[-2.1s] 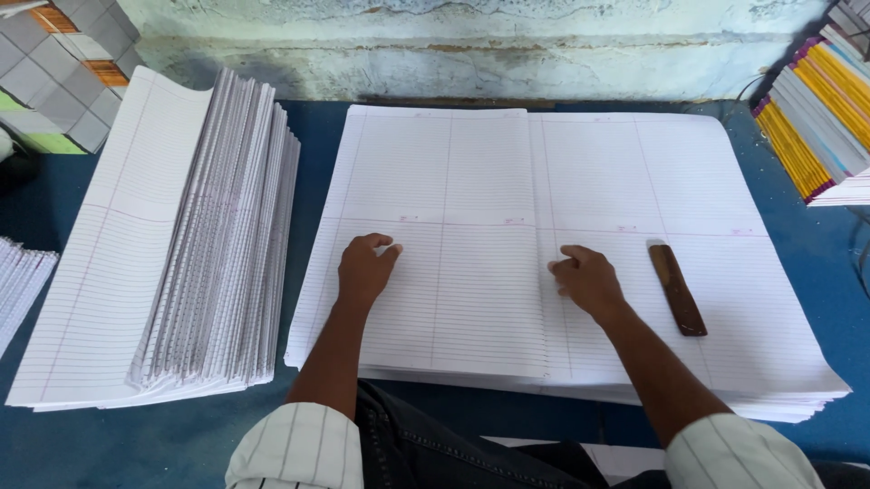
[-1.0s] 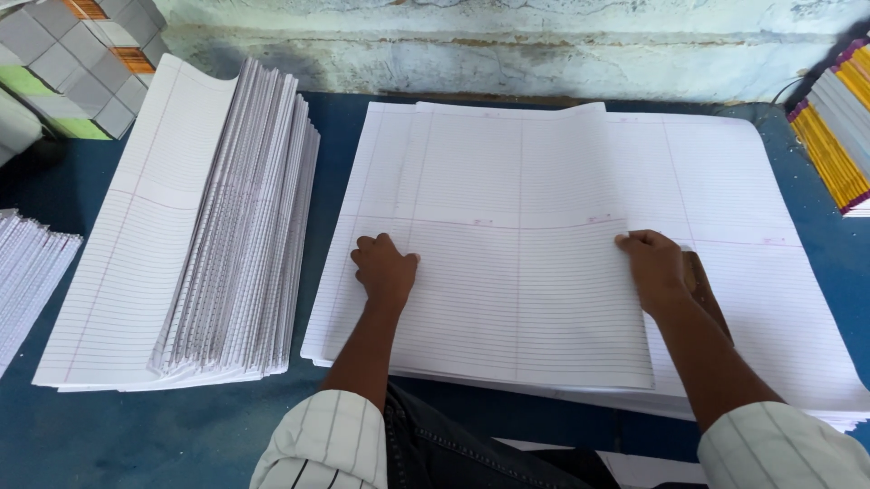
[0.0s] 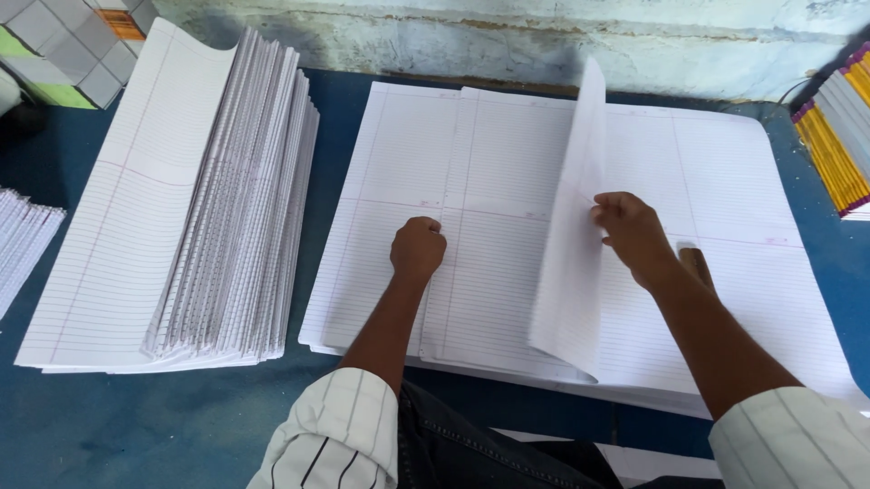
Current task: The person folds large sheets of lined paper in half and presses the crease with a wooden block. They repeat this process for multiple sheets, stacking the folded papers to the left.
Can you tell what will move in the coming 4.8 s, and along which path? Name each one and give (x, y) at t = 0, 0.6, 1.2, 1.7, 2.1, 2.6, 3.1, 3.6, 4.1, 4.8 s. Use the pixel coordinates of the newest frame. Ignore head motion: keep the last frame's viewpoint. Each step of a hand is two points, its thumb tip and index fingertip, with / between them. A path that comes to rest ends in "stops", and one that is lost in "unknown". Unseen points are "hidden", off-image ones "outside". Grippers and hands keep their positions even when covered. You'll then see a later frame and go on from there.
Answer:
bunch of large lined paper sheets: (541, 225) (525, 224) (504, 225) stops
left hand: (437, 238)/(436, 229) (450, 237)/(437, 231) (461, 246)/(436, 230) (452, 247)/(435, 229) (447, 244)/(439, 233) (445, 243)/(438, 234) (445, 239)/(439, 234) (443, 234)/(441, 239) (441, 235)/(434, 236) (451, 235)/(452, 225)
right hand: (592, 213)/(599, 202) (557, 227)/(567, 207) (516, 232)/(523, 206) (530, 223)/(546, 197) (525, 226)/(542, 198) (521, 226)/(543, 199) (522, 227)/(543, 199) (518, 232)/(541, 203) (515, 236)/(540, 204) (563, 224)/(572, 201)

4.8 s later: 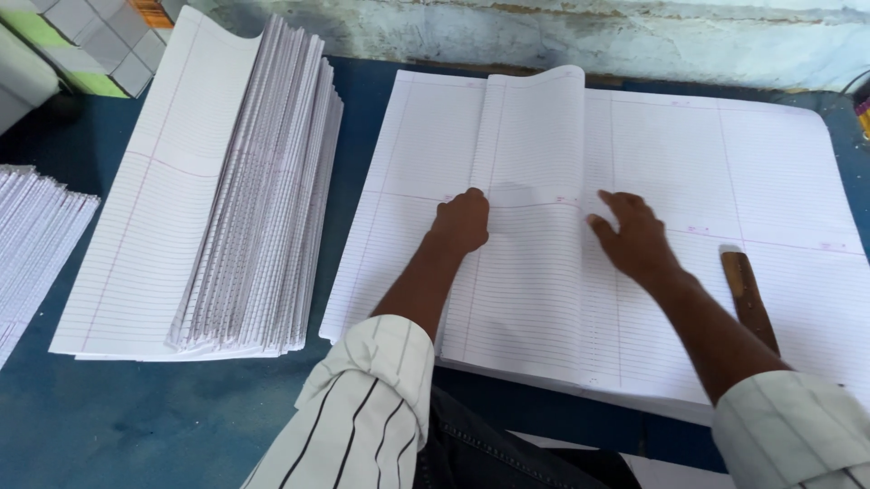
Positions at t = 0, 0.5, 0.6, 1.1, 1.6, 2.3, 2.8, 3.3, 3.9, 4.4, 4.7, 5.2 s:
flat dark brown wooden block: (749, 303) (749, 303) (749, 303) (696, 259) (581, 241) (585, 276) (592, 243) (590, 191) (585, 130) (590, 97) (592, 89) (592, 99)
left hand: (473, 227)/(474, 217) (497, 254)/(487, 204) (496, 254)/(494, 198) (493, 254)/(508, 201) (493, 254)/(508, 201) (496, 271)/(502, 196) (496, 272)/(487, 188) stops
right hand: (592, 219)/(602, 195) (720, 263)/(756, 267) (726, 285)/(764, 283) (675, 254)/(688, 253) (576, 239)/(566, 215) (577, 284)/(567, 252) (586, 257)/(579, 225) (585, 206)/(578, 177) (580, 148)/(580, 123) (586, 115)/(590, 91) (587, 106)/(596, 80) (587, 117)/(593, 90)

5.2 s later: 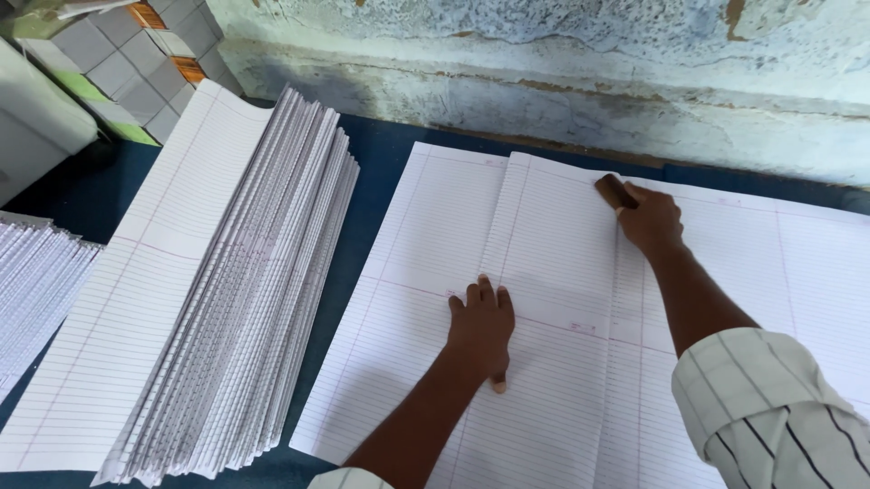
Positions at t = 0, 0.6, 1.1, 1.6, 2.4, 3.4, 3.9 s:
flat dark brown wooden block: (624, 202) (618, 256) (612, 326) (607, 394) outside outside (778, 443)
left hand: (495, 391)/(497, 288) (497, 391)/(484, 300) (499, 384)/(466, 340) (500, 384)/(462, 357) (499, 382)/(465, 358) (495, 381)/(470, 363) (496, 382)/(470, 353)
right hand: (617, 211)/(625, 183) (612, 269)/(617, 238) (604, 337)/(607, 303) (601, 407)/(594, 365) outside/(580, 476) outside (792, 457)/(781, 408)

